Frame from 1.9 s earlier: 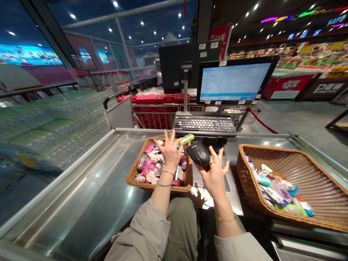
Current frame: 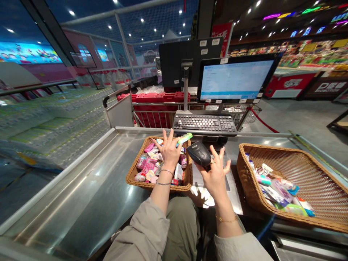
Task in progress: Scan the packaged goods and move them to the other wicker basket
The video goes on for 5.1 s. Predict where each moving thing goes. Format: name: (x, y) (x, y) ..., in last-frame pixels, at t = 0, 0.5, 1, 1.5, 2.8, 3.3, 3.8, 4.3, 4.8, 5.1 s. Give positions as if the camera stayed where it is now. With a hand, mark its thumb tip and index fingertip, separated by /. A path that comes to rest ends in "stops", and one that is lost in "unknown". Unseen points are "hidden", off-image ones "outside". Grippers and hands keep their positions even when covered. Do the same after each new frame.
black handheld barcode scanner: (199, 154) (199, 154) (199, 154) (201, 153) (250, 155) (284, 162) (310, 170) (273, 158) (219, 149) (206, 148)
green candy stick pack: (185, 138) (185, 138) (184, 138) (186, 139) (231, 142) (252, 149) (275, 155) (274, 171) (272, 191) (271, 203)
left hand: (180, 143)/(181, 140) (180, 143)/(181, 140) (179, 143)/(181, 140) (180, 143)/(182, 140) (221, 147)/(220, 143) (240, 151)/(240, 148) (261, 153)/(263, 143) (229, 153)/(226, 141) (186, 150)/(181, 139) (174, 149)/(170, 140)
right hand: (200, 162)/(200, 160) (200, 162)/(200, 159) (199, 162)/(200, 160) (203, 162)/(203, 158) (245, 163)/(256, 155) (272, 163)/(295, 165) (292, 166)/(320, 176) (262, 160)/(275, 160) (216, 157)/(219, 154) (204, 156)/(206, 156)

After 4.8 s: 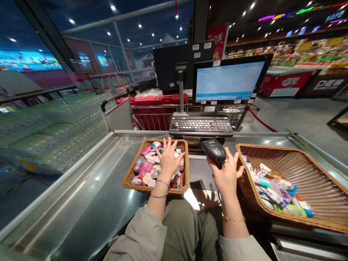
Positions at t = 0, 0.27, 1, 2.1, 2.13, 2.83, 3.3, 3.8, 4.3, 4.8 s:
black handheld barcode scanner: (214, 151) (201, 150) (185, 151) (188, 152) (188, 152) (188, 153) (188, 153) (188, 154) stops
green candy stick pack: (270, 194) (271, 207) stops
slim white and blue box: hidden hidden hidden (172, 173) (172, 173) (168, 167) (168, 167) (168, 168) (168, 167) (160, 161)
left hand: (182, 152)/(177, 142) (170, 152)/(166, 142) (160, 153)/(159, 144) (161, 167)/(168, 166) (161, 167)/(168, 168) (165, 179)/(162, 167) (167, 176)/(161, 171) (166, 176)/(160, 177) (163, 173)/(160, 177) (157, 166)/(156, 169)
right hand: (211, 158)/(214, 155) (199, 158)/(201, 158) (185, 158)/(187, 156) (186, 158)/(189, 159) (186, 158)/(189, 159) (186, 159)/(189, 159) (186, 160)/(190, 159) (187, 160)/(190, 160) stops

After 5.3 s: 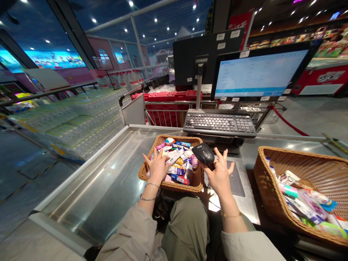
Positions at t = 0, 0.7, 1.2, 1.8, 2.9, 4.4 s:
black handheld barcode scanner: (203, 154) (203, 155) (202, 156) (207, 155) (207, 156) (222, 154)
slim white and blue box: (175, 157) (176, 155) (189, 143) (201, 141) (202, 139) (214, 137)
left hand: (169, 163)/(169, 160) (169, 160)/(171, 163) (177, 149)/(180, 153) (188, 146)/(191, 149) (189, 145)/(193, 147) (198, 143)/(202, 145)
right hand: (204, 162)/(205, 161) (203, 162)/(204, 161) (205, 165)/(204, 161) (209, 164)/(209, 162) (209, 165)/(210, 162) (221, 163)/(222, 162)

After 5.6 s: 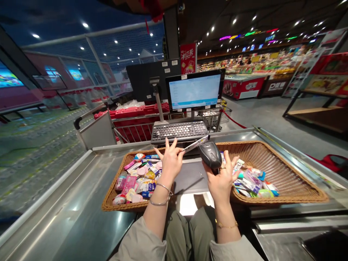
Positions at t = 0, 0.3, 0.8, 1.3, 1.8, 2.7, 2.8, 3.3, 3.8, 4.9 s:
black handheld barcode scanner: (210, 154) (228, 155) (256, 157) (229, 152) (193, 153) (174, 161) (173, 162) (170, 164) (170, 164) (173, 163)
slim white and blue box: (196, 144) (210, 144) (232, 146) (233, 157) (234, 168) stops
red and blue candy stick pack: (147, 194) (147, 194) (147, 194) (147, 194) (147, 194) (147, 194) (147, 194) (147, 194) (149, 197) (150, 177)
left hand: (182, 152)/(185, 154) (196, 151)/(199, 154) (223, 150)/(224, 149) (200, 156)/(196, 143) (170, 164)/(166, 153) (151, 172)/(146, 161) (150, 174)/(145, 162) (151, 187)/(150, 177) (151, 198)/(153, 190) (150, 182)/(153, 177)
right hand: (206, 164)/(211, 158) (221, 162)/(230, 157) (243, 160)/(253, 163) (223, 159)/(229, 159) (194, 161)/(195, 161) (174, 167)/(177, 168) (173, 168)/(176, 168) stops

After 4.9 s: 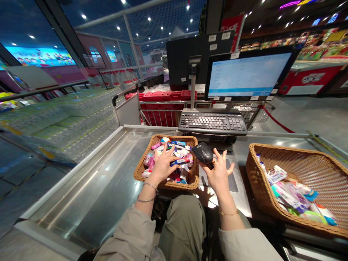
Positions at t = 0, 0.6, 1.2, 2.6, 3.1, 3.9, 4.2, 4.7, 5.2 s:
red and blue candy stick pack: (181, 161) (181, 151) (183, 145) (186, 142) stops
left hand: (176, 165)/(179, 161) (177, 156)/(177, 151) (180, 150)/(179, 146) (182, 147)/(183, 143) stops

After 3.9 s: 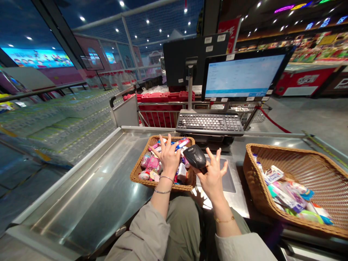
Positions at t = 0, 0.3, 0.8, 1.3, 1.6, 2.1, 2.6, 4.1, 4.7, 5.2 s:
black handheld barcode scanner: (195, 157) (194, 157) (195, 157) (196, 157) (199, 156) (210, 153) (224, 153) (267, 158) (306, 168) (293, 165)
red and blue candy stick pack: (182, 144) (182, 144) (182, 143) (182, 143) (185, 143) (193, 142) (205, 142) (244, 144) (281, 145) (284, 155)
left hand: (178, 149)/(179, 145) (179, 149)/(179, 144) (179, 148)/(179, 144) (179, 148)/(180, 144) (181, 148)/(182, 143) (189, 147)/(189, 142) (201, 146)/(201, 142) (242, 148)/(240, 144) (267, 147)/(269, 140) (255, 149)/(253, 135)
right hand: (196, 164)/(197, 162) (196, 165)/(197, 162) (196, 165)/(197, 164) (197, 165)/(198, 162) (200, 164)/(201, 161) (209, 163)/(210, 161) (222, 162)/(224, 159) (252, 160)/(269, 160) (281, 164)/(324, 176) (272, 163)/(293, 169)

